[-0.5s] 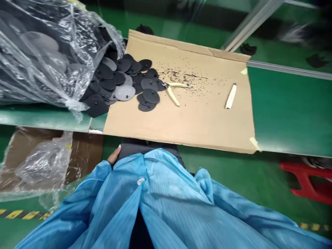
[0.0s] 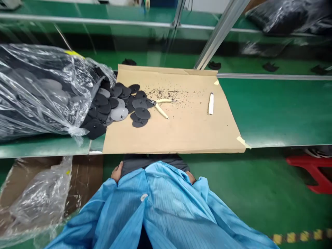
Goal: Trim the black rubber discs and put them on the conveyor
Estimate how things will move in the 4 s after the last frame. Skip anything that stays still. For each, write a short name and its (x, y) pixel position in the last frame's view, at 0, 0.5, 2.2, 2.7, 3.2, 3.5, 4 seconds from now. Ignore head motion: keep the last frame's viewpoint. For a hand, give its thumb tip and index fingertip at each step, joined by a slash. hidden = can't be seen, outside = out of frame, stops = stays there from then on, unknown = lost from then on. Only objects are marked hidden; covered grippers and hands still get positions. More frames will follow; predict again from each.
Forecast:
white paper tissue: hidden hidden (145, 162) (144, 164) (150, 149) (145, 149) (155, 121)
left hand: (121, 161)/(123, 167) (121, 163)/(120, 164) (129, 167)/(149, 160) (131, 154)/(141, 153) (156, 182)/(144, 144) (141, 151)/(141, 140) (135, 131)/(132, 124)

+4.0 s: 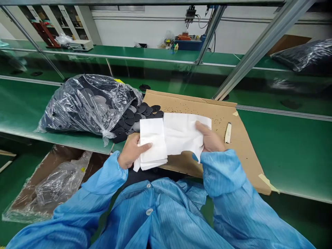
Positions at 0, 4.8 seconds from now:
white paper tissue: (170, 138) (134, 142)
left hand: (153, 143)/(150, 137) (122, 134)/(131, 132)
right hand: (193, 122)/(194, 122) (151, 135)/(151, 126)

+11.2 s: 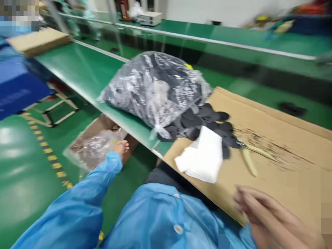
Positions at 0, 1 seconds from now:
white paper tissue: (202, 156) (188, 162)
left hand: (128, 141)/(128, 142) (196, 174)/(194, 150)

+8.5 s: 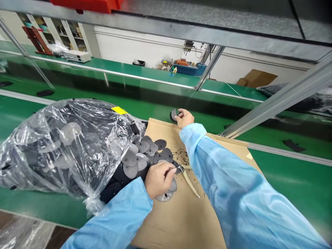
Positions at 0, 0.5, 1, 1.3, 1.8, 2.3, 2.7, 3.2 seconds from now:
black rubber disc: (175, 116) (171, 169) (166, 171) (164, 167) (175, 167) (179, 169) (184, 169) (187, 179)
cream-handled cutting pliers: (187, 178) (187, 178) (191, 165) (194, 161) (186, 169) (184, 169) (193, 168) (180, 175)
left hand: (174, 170)/(175, 172) (168, 160)/(165, 158) (168, 162)/(165, 158) (169, 162)/(163, 156) (169, 162)/(164, 155) (170, 163)/(165, 156) (170, 162)/(162, 155) (168, 160)/(165, 155)
right hand: (175, 118)/(178, 112) (179, 161)/(179, 150) (191, 170)/(190, 158) (192, 162)/(189, 150) (180, 169)/(179, 159) (181, 169)/(177, 162) (185, 166)/(182, 157) (176, 177)/(173, 167)

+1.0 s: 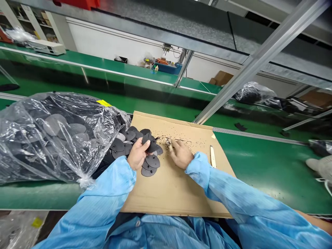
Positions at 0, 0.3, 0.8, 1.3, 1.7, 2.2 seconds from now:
black rubber disc: (149, 142) (147, 140) (155, 139) (158, 140) (161, 139) (163, 146)
cream-handled cutting pliers: (170, 145) (171, 139) (166, 146) (165, 147) (171, 145) (162, 151)
right hand: (171, 148)/(170, 141) (171, 141)/(168, 132) (162, 147)/(161, 141) (163, 148)/(160, 144) (166, 145)/(164, 139) (159, 154)/(156, 147)

